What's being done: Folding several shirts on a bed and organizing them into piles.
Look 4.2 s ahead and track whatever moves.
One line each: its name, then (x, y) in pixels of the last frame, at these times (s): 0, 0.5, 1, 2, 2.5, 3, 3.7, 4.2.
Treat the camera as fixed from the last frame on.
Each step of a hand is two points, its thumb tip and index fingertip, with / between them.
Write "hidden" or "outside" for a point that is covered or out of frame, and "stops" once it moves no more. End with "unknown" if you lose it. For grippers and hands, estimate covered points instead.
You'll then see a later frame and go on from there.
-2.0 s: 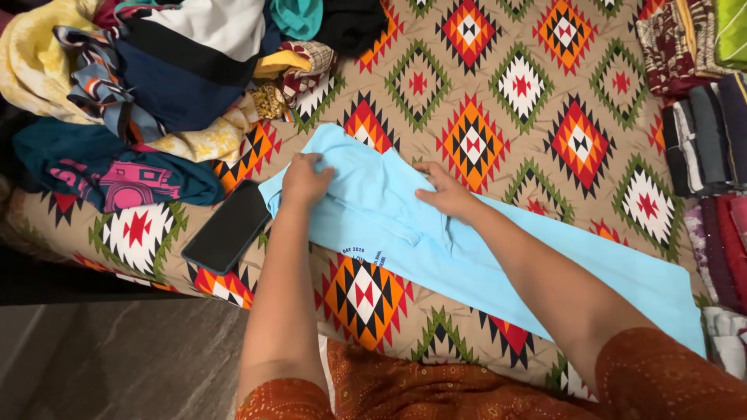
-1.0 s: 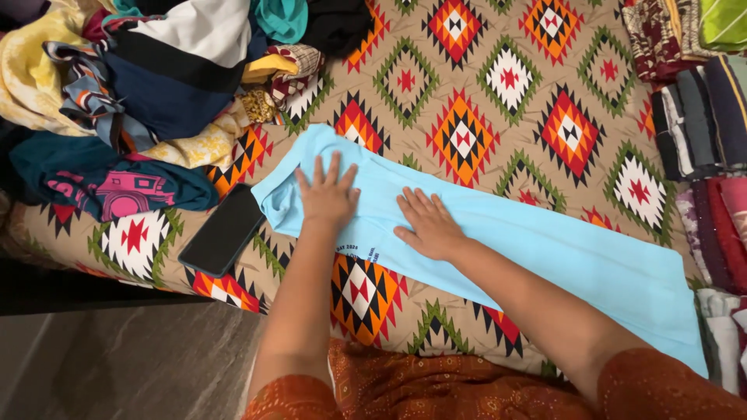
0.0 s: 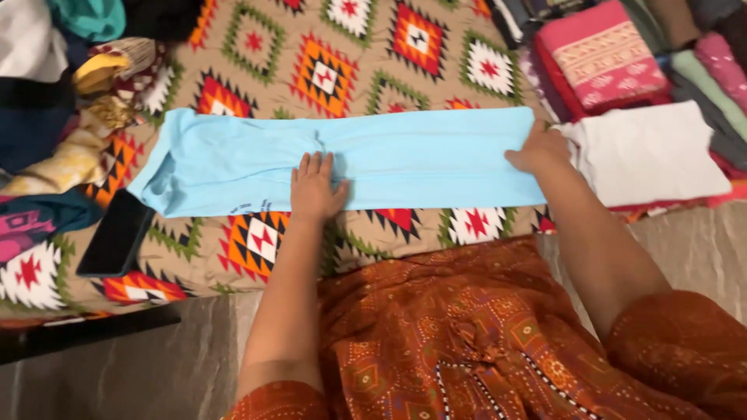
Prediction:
light blue polo shirt: (350, 161) (346, 161) (350, 159) (348, 162) (382, 166) (437, 139) (342, 184) (345, 173)
left hand: (346, 181)/(327, 153) (328, 179)/(331, 169) (337, 183)/(330, 162) (348, 181)/(325, 159) (365, 187)/(323, 147) (419, 185)/(379, 163) (233, 166)/(265, 163) (261, 180)/(249, 157)
right hand: (506, 157)/(545, 124) (488, 181)/(487, 172) (476, 172)/(486, 168) (500, 150)/(530, 127) (563, 125)/(559, 88) outside (310, 134)/(309, 93) (407, 178)/(424, 143)

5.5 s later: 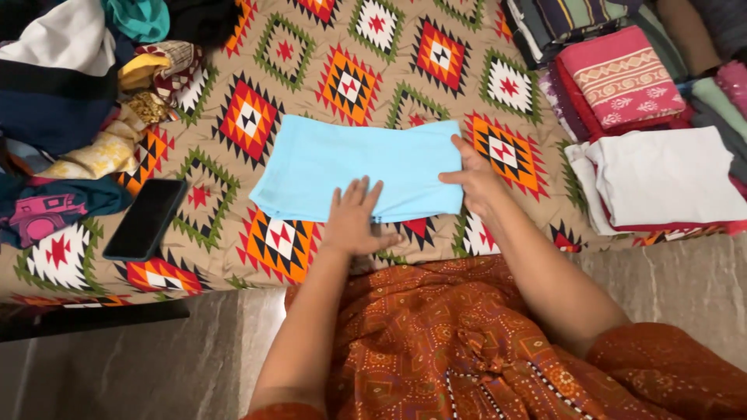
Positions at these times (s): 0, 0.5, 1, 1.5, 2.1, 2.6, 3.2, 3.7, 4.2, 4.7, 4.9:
light blue polo shirt: (362, 169) (378, 157) (366, 175) (365, 182) (365, 175) (412, 142) (409, 180) (411, 183) (412, 180) (410, 175) (411, 173)
left hand: (396, 230)/(380, 180) (428, 200)/(408, 183) (341, 190)/(338, 189) (329, 208)/(333, 219) (320, 211)/(304, 211) (318, 202)/(317, 205) (365, 175)/(353, 163) (386, 156)/(378, 178) (390, 179)/(384, 155) (389, 183)/(396, 155) (397, 186)/(395, 180)
right hand: (441, 180)/(451, 139) (400, 137)/(413, 85) (382, 145)/(382, 118) (383, 146)/(395, 125) (389, 158)/(387, 153) (416, 187)/(398, 164) (428, 172)/(440, 135) (426, 191)/(433, 163) (417, 193)/(412, 179) (423, 186)/(423, 173) (423, 183)/(431, 187)

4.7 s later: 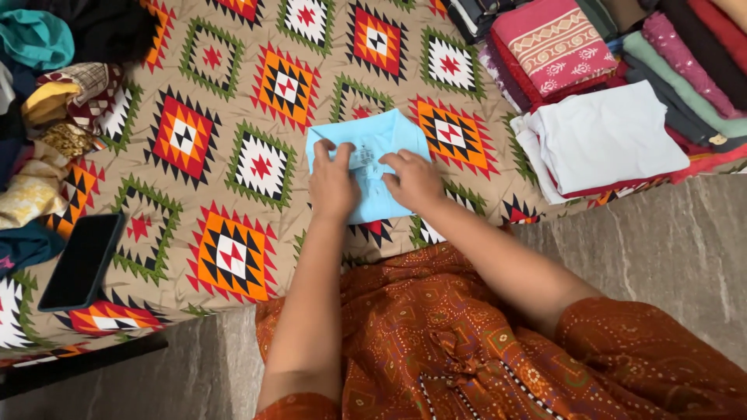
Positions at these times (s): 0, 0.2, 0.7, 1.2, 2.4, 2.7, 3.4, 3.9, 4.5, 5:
left hand: (349, 179)/(351, 149) (358, 181)/(354, 175) (362, 175)/(361, 172) (367, 170)/(367, 172) (371, 169)/(371, 165) (368, 169)/(368, 166) (367, 168)/(368, 167) (368, 169)/(366, 165) (369, 169)/(370, 169) (369, 167)/(372, 165)
right hand: (384, 177)/(382, 164) (385, 174)/(394, 177) (376, 169)/(380, 176) (375, 176)/(378, 175) (385, 170)/(380, 170) (378, 172)/(378, 171) (375, 177)/(379, 171) (380, 172)/(380, 170) (389, 171)/(384, 170) (377, 169)/(377, 168)

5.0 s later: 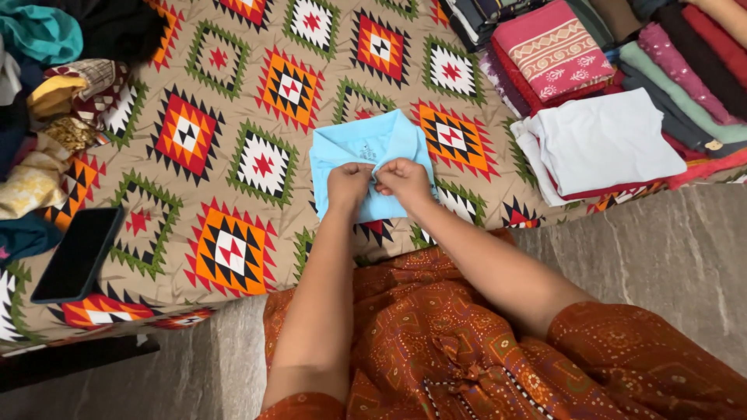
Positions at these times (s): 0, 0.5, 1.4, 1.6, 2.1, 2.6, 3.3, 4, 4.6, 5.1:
light blue polo shirt: (372, 167) (374, 167) (378, 165) (377, 165) (377, 165) (377, 165) (375, 167) (383, 171) (372, 175) (425, 117)
left hand: (372, 171)/(374, 169) (368, 171)/(365, 173) (370, 174)/(367, 175) (368, 173)/(368, 172) (372, 171)/(369, 175) (371, 170)/(372, 177) (371, 172)/(357, 153) (365, 181)/(355, 164) (342, 163)/(338, 175) (392, 87)/(372, 59)
right hand: (380, 174)/(379, 173) (376, 178)/(378, 177) (379, 179)/(382, 175) (377, 179)/(380, 176) (379, 175)/(385, 172) (378, 172)/(381, 172) (384, 165)/(387, 138) (388, 148)/(389, 132) (394, 146)/(386, 148) (475, 111)/(455, 109)

